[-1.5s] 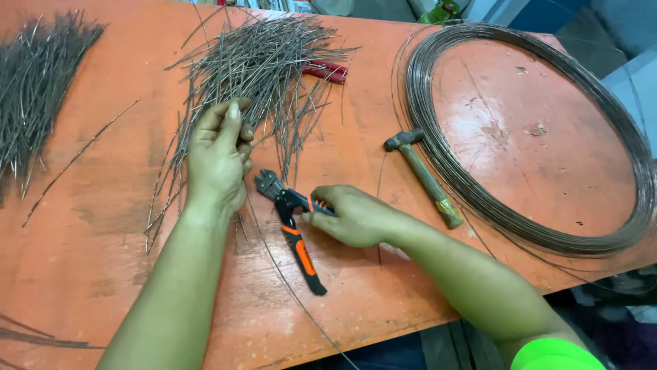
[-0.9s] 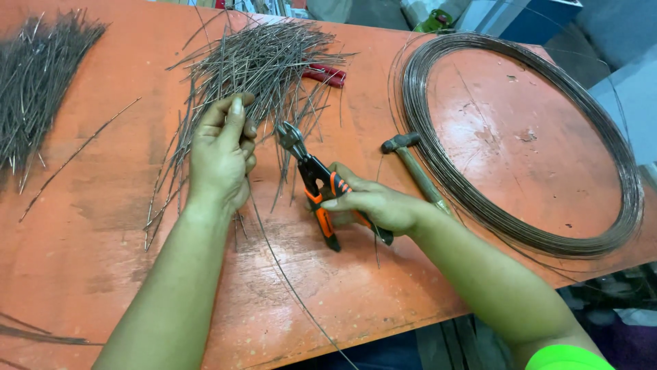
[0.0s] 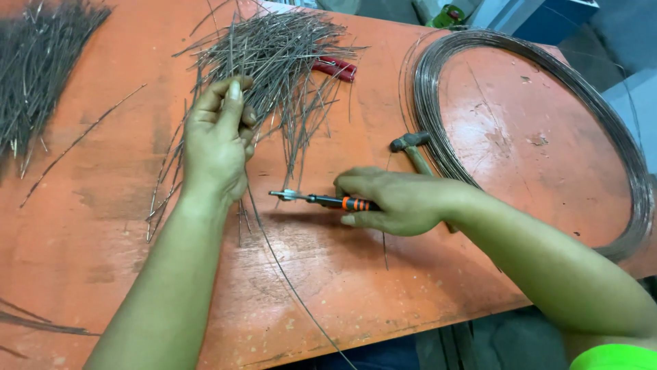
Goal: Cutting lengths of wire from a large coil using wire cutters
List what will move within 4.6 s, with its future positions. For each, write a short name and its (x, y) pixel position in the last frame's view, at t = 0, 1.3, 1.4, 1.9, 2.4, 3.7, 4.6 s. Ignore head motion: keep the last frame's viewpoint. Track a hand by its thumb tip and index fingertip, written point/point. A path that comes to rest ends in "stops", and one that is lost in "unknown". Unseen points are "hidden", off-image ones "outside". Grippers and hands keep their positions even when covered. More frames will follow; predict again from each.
orange and black wire cutters: (331, 202) (310, 219) (311, 219) (318, 211) (345, 117) (325, 204) (343, 123)
long wire strand of the coil: (281, 270) (281, 272) (282, 272) (289, 267) (316, 243) (289, 258) (347, 250)
short straight wire piece: (235, 144) (231, 136) (233, 135) (226, 142) (289, 177) (224, 133) (276, 168)
left hand: (236, 87)/(248, 79) (223, 80)/(235, 74) (222, 79)/(235, 73) (204, 84)/(213, 78) (292, 134)/(298, 132) (205, 85)/(218, 83) (276, 122)/(286, 122)
right hand: (347, 221)/(337, 201) (333, 239)/(323, 224) (336, 239)/(323, 224) (344, 226)/(329, 212) (350, 148)/(346, 129) (338, 223)/(338, 215) (349, 150)/(346, 138)

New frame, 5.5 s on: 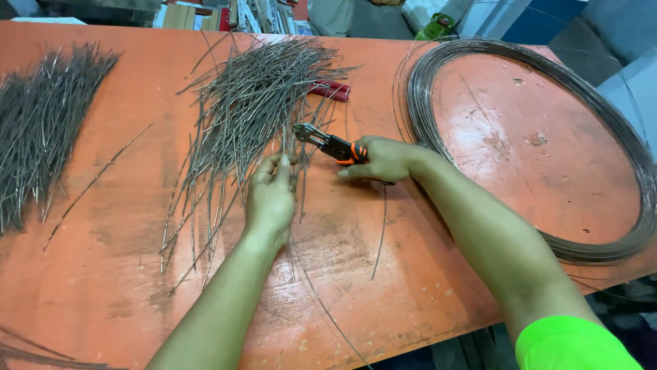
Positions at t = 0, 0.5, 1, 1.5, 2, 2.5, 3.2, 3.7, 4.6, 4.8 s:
orange and black wire cutters: (340, 150) (328, 219) (319, 225) (313, 224) (335, 135) (332, 145) (327, 214) (318, 227) (331, 137) (329, 142)
long wire strand of the coil: (310, 282) (295, 284) (299, 285) (298, 285) (349, 265) (318, 273) (297, 280) (302, 286) (329, 277) (321, 276)
short straight wire piece: (287, 200) (229, 171) (224, 166) (225, 164) (287, 198) (293, 202) (229, 167) (224, 166) (290, 197) (288, 199)
left hand: (284, 159)/(294, 159) (210, 128)/(225, 125) (203, 125)/(217, 124) (205, 124)/(218, 122) (283, 156)/(293, 156) (284, 158)/(299, 159) (211, 128)/(225, 126) (202, 125)/(218, 125) (285, 157)/(297, 159) (283, 158)/(295, 160)
right hand: (345, 174)/(348, 174) (345, 235)/(337, 225) (336, 242)/(328, 231) (334, 240)/(322, 227) (345, 165)/(343, 154) (341, 170)/(337, 162) (342, 230)/(331, 223) (335, 242)/(323, 234) (339, 164)/(329, 146) (340, 169)/(331, 155)

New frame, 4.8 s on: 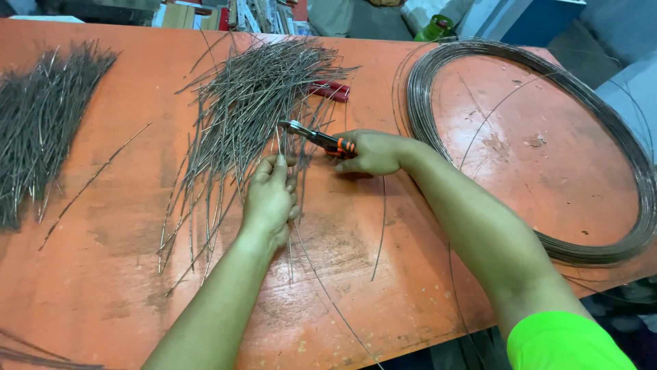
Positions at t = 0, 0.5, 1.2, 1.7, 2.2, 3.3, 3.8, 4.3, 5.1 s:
orange and black wire cutters: (326, 143) (338, 147) (320, 224) (316, 228) (321, 198) (336, 138) (319, 207) (306, 218) (331, 130)
long wire strand of the coil: (318, 277) (305, 283) (291, 283) (293, 283) (297, 266) (310, 285) (285, 283) (284, 283) (324, 270)
short straight wire piece: (285, 200) (282, 195) (218, 165) (220, 165) (190, 144) (286, 193) (229, 166) (224, 158) (289, 185)
left hand: (280, 158)/(293, 161) (282, 156)/(294, 157) (197, 124)/(213, 122) (198, 124)/(215, 124) (178, 133)/(190, 129) (283, 160)/(296, 163) (216, 131)/(230, 132) (213, 129)/(228, 130) (288, 159)/(300, 160)
right hand: (338, 170)/(329, 156) (342, 176)/(344, 179) (337, 241)/(325, 231) (333, 245)/(322, 234) (336, 215)/(323, 204) (343, 170)/(349, 165) (335, 221)/(328, 215) (321, 235)/(315, 225) (338, 157)/(336, 145)

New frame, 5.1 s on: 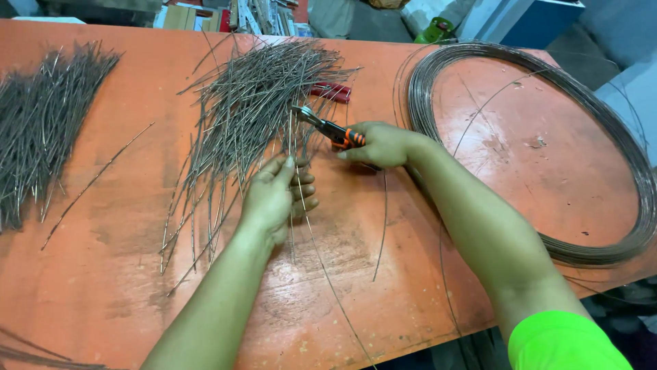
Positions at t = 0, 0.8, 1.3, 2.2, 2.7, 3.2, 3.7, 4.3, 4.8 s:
orange and black wire cutters: (334, 133) (333, 160) (317, 219) (333, 132) (333, 133) (333, 154) (321, 210) (312, 215) (335, 132)
long wire strand of the coil: (325, 271) (294, 281) (291, 285) (326, 271) (309, 278) (297, 280) (286, 279) (288, 278) (311, 271)
short straight wire piece: (292, 187) (254, 178) (231, 155) (287, 184) (287, 186) (260, 175) (228, 153) (223, 151) (282, 183)
left hand: (291, 161)/(303, 162) (252, 142)/(265, 145) (219, 129)/(235, 131) (283, 157)/(296, 157) (286, 159)/(300, 161) (262, 145)/(276, 146) (217, 127)/(232, 129) (213, 129)/(227, 126) (285, 159)/(298, 163)
right hand: (340, 159)/(338, 148) (344, 182)/(337, 174) (334, 235)/(318, 225) (339, 158)/(334, 141) (340, 160)/(336, 152) (344, 177)/(339, 170) (337, 228)/(322, 216) (327, 229)/(313, 223) (341, 155)/(339, 148)

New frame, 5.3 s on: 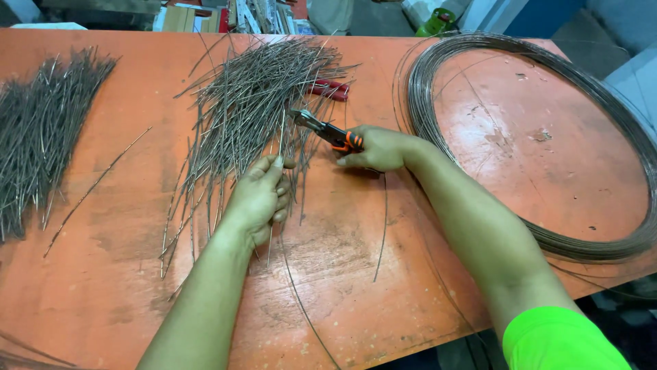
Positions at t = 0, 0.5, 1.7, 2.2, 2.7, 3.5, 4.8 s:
orange and black wire cutters: (335, 136) (329, 181) (316, 200) (330, 135) (330, 136) (316, 210) (340, 139)
long wire strand of the coil: (293, 284) (278, 290) (295, 281) (350, 277) (320, 288) (327, 283) (414, 248)
short straight wire piece: (276, 187) (238, 171) (188, 152) (291, 188) (281, 189) (212, 157) (312, 191)
left hand: (279, 161)/(293, 164) (233, 137)/(248, 137) (170, 139)/(185, 134) (290, 165)/(301, 167) (279, 164)/(293, 166) (199, 132)/(214, 134) (307, 174)/(319, 174)
right hand: (342, 165)/(342, 157) (340, 201)/(328, 189) (330, 215)/(320, 207) (338, 158)/(334, 149) (337, 165)/(339, 158) (329, 227)/(320, 218) (351, 164)/(345, 154)

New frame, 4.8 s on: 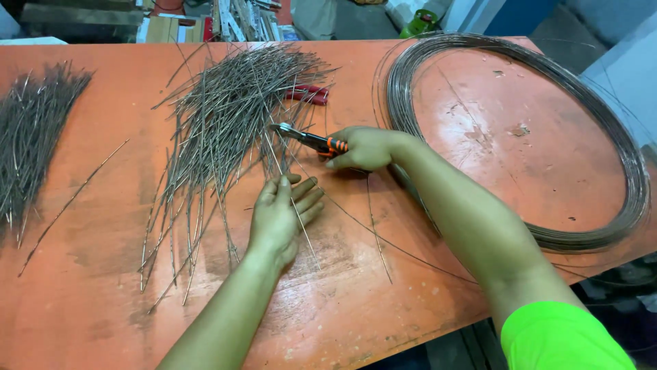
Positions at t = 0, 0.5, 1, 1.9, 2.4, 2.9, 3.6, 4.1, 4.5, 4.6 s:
orange and black wire cutters: (317, 143) (317, 147) (323, 152) (316, 212) (312, 216) (314, 172) (309, 149) (317, 171) (316, 214) (316, 214)
long wire strand of the coil: (395, 247) (389, 276) (358, 309) (338, 285) (340, 281) (364, 257) (361, 285) (342, 278) stops
short straight wire piece: (291, 195) (297, 203) (281, 213) (211, 170) (205, 163) (233, 189) (284, 210) (222, 182) (200, 168) (200, 169)
left hand: (285, 178)/(297, 177) (291, 185)/(303, 186) (277, 189)/(288, 193) (200, 151)/(214, 154) (192, 149)/(207, 149) (224, 170)/(237, 168) (276, 187)/(289, 189) (211, 164)/(226, 165) (186, 153)/(201, 152) (187, 153)/(201, 152)
right hand: (329, 167)/(324, 157) (331, 172)/(323, 161) (334, 177)/(336, 172) (335, 226)/(324, 218) (332, 228)/(319, 219) (327, 192)/(317, 179) (321, 175)/(317, 167) (332, 193)/(327, 184) (332, 230)/(324, 220) (333, 231)/(327, 221)

